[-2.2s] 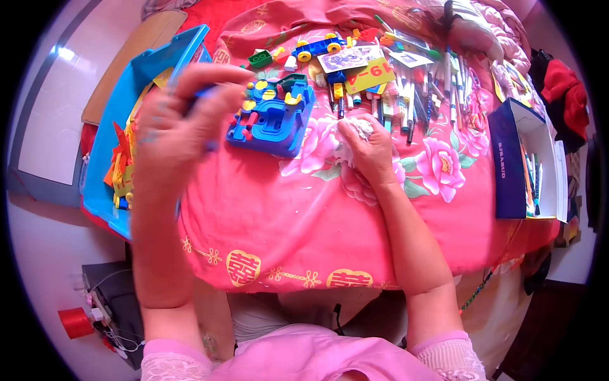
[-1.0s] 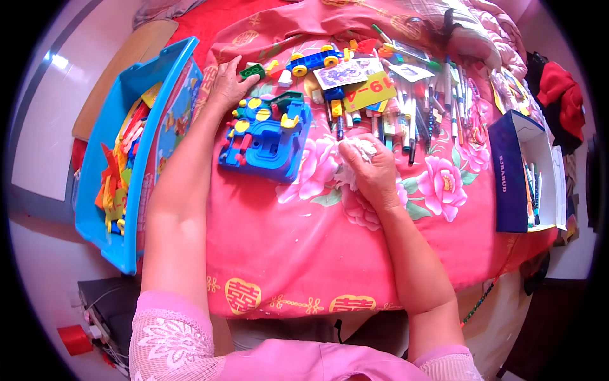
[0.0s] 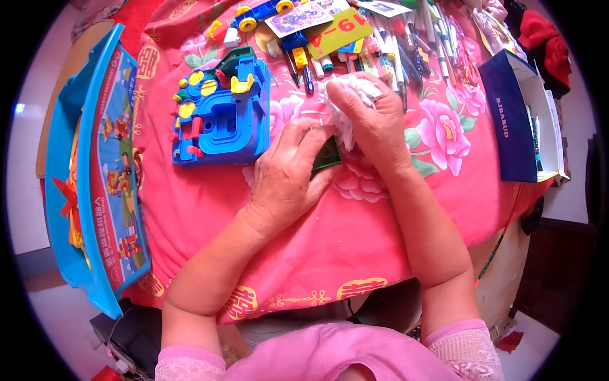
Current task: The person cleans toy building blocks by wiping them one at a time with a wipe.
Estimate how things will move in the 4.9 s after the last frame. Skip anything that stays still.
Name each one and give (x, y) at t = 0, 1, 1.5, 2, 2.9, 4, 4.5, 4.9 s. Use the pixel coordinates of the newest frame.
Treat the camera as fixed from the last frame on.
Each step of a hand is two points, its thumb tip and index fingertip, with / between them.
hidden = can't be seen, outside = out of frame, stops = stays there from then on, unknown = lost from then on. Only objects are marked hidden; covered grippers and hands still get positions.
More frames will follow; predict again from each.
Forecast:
crumpled white wipe: (350, 100) (343, 153) (373, 123) (350, 143) (347, 155) (340, 150) (351, 148) (338, 156)
large curved green block: (326, 154) (289, 138) (295, 137) (299, 156) (293, 145) (296, 168) (300, 147) (290, 131)
left hand: (333, 169)/(331, 129) (264, 111)/(315, 113) (273, 107)/(316, 112) (285, 116)/(308, 105) (271, 114)/(315, 115) (283, 118)/(300, 121) (281, 112)/(319, 114) (276, 111)/(299, 98)
right hand: (333, 86)/(336, 86) (323, 150)/(336, 124) (342, 119)/(359, 92) (325, 142)/(333, 121) (321, 146)/(326, 131) (312, 149)/(318, 130) (320, 143)/(328, 126) (313, 150)/(316, 133)

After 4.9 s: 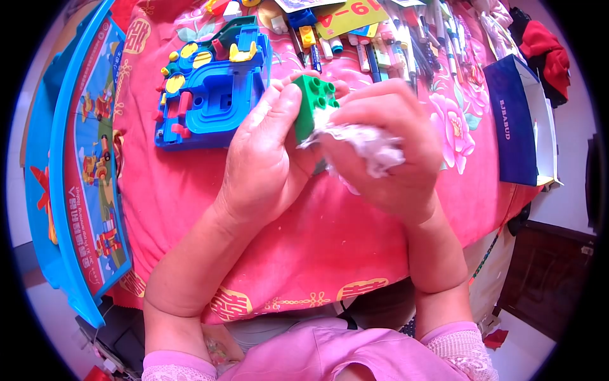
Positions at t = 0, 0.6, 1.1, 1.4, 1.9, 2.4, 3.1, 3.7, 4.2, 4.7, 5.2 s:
crumpled white wipe: (364, 143) (405, 99) (383, 88) (407, 85) (394, 78) (397, 79) (403, 86) (404, 107) (401, 99) (413, 104) (390, 110)
large curved green block: (315, 107) (317, 118) (303, 104) (316, 105) (353, 136) (351, 129) (338, 110) (336, 104) (340, 113) (335, 109) (340, 118)
left hand: (288, 85)/(314, 74) (289, 90)/(331, 77) (267, 80)/(314, 63) (281, 80)/(324, 67) (329, 112)/(355, 89) (337, 116)/(354, 85) (310, 90)/(334, 70) (329, 109)/(317, 71) (350, 139)/(336, 89) (311, 93)/(325, 75) (320, 119)/(340, 76)
right hand: (331, 135)/(342, 114) (397, 88)/(405, 66) (358, 97)/(372, 59) (389, 94)/(400, 61) (392, 81)/(374, 62) (394, 78)/(371, 69) (389, 79)/(388, 72) (428, 84)/(406, 82) (378, 95)/(387, 78) (385, 86)/(401, 75) (364, 97)/(381, 81)

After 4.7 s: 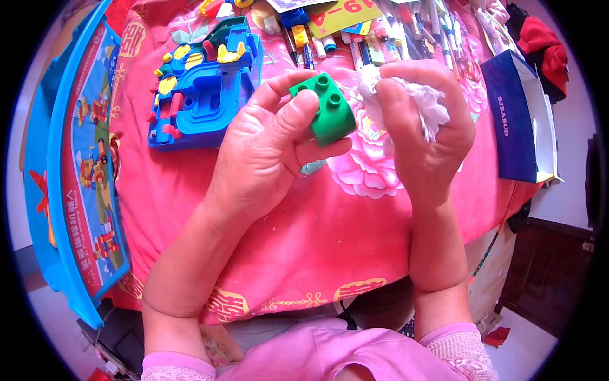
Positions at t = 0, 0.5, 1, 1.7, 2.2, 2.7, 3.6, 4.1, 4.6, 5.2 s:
crumpled white wipe: (404, 100) (381, 108) (368, 116) (403, 120) (387, 102) (388, 98) (376, 134) (391, 101) (386, 101) (386, 106)
large curved green block: (324, 108) (329, 116) (307, 93) (315, 99) (326, 107) (333, 128) (311, 127) (333, 131) (335, 129) (330, 122)
left hand: (299, 92)/(315, 73) (308, 118)/(330, 74) (318, 118)/(302, 56) (314, 108)/(292, 69) (312, 111)/(314, 65) (324, 121)/(329, 74) (302, 94)/(322, 85) (327, 118)/(340, 86) (344, 148)/(334, 76) (304, 101)/(332, 77)
right hand: (375, 83)/(391, 71) (354, 95)/(371, 77) (339, 110)/(355, 96) (379, 104)/(386, 84) (360, 90)/(369, 66) (356, 92)/(368, 75) (335, 135)/(340, 107) (357, 97)/(364, 77) (354, 97)/(363, 83) (352, 99)/(360, 79)

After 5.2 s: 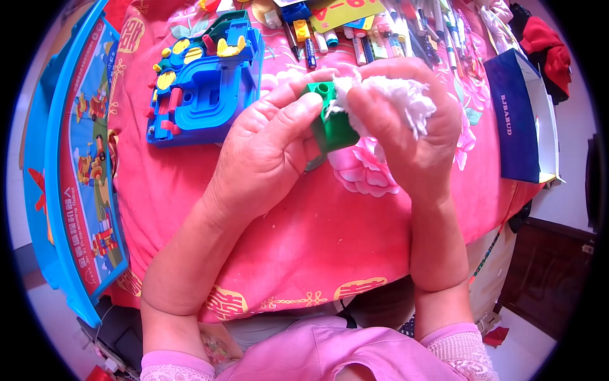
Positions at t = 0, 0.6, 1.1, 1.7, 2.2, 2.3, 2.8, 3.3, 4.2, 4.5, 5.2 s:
crumpled white wipe: (390, 101) (382, 97) (384, 98) (373, 99) (381, 88) (386, 89) (409, 82) (397, 90) (340, 121) (331, 126) (318, 138)
large curved green block: (332, 117) (314, 119) (305, 121) (59, 78) (53, 178) (35, 193) (43, 190) (50, 187) stops
small green brick: hidden hidden hidden (303, 140) (303, 140) (303, 140) (303, 140) (317, 135) (287, 114) (285, 112) (278, 138)
small green brick: (283, 161) (283, 161) (283, 161) (283, 161) (283, 161) (283, 161) (283, 161) (295, 157) (287, 169) (280, 167) (268, 159)
left hand: (306, 94)/(335, 71) (308, 99)/(329, 79) (302, 89)/(326, 80) unknown
right hand: (355, 93)/(364, 73) (346, 91)/(358, 79) (348, 95)/(357, 84) (343, 96)/(352, 81) (354, 80)/(360, 73) (358, 82)/(364, 75) (383, 72)/(385, 63) (368, 81)/(374, 73) (309, 123)/(321, 104) (301, 129)/(317, 105) (298, 138)/(309, 116)

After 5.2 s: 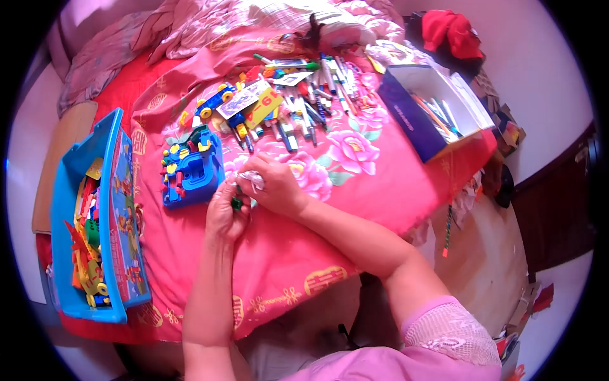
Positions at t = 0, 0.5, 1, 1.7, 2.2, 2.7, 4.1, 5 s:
crumpled white wipe: (251, 179) (293, 234) (303, 244) (300, 196) (289, 201) (338, 164) hidden hidden
small green brick: (238, 190) (257, 224) (262, 246) (271, 238) (273, 225) (271, 212) hidden hidden
small green brick: (236, 203) (246, 235) (258, 266) (260, 249) (273, 239) (248, 261) hidden hidden
left hand: (230, 176)/(237, 177) (262, 228)/(259, 219) (263, 249)/(262, 239) (278, 238)/(270, 223) (288, 221)/(286, 215) (259, 186)/(269, 204) unknown
right hand: (242, 181)/(244, 170) (287, 236)/(296, 227) (294, 250)/(302, 238) (292, 200)/(290, 187) (285, 201)/(287, 192) (321, 165)/(328, 166) unknown

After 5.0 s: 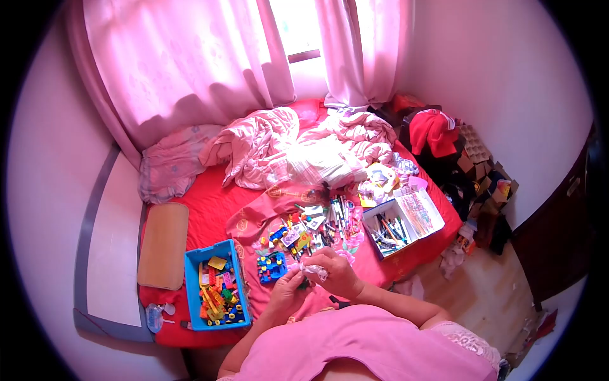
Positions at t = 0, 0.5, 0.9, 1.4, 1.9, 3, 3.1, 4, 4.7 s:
crumpled white wipe: (312, 271) (319, 254) (307, 264) (299, 276) (305, 290) (294, 272) (278, 276) (284, 275) (315, 241)
small green brick: (305, 273) (302, 268) (296, 275) (291, 290) (297, 290) (287, 278) (276, 288) (251, 286) hidden
small green brick: (302, 283) (301, 278) (284, 285) (285, 296) hidden hidden hidden hidden (302, 253)
left hand: (299, 272)/(306, 266) (296, 270)/(302, 264) (291, 278)/(294, 271) (295, 291)/(295, 280) (293, 288)/(295, 286) (285, 280)/(289, 276) (273, 280)/(278, 275) (250, 286)/(250, 280) (304, 254)/(304, 250)
right hand: (308, 274)/(307, 264) (310, 261)/(312, 250) (300, 268)/(299, 259) (292, 283)/(294, 277) (297, 295)/(296, 288) (288, 276)/(289, 270) (272, 279)/(272, 273) (280, 279)/(282, 275) (307, 246)/(310, 240)

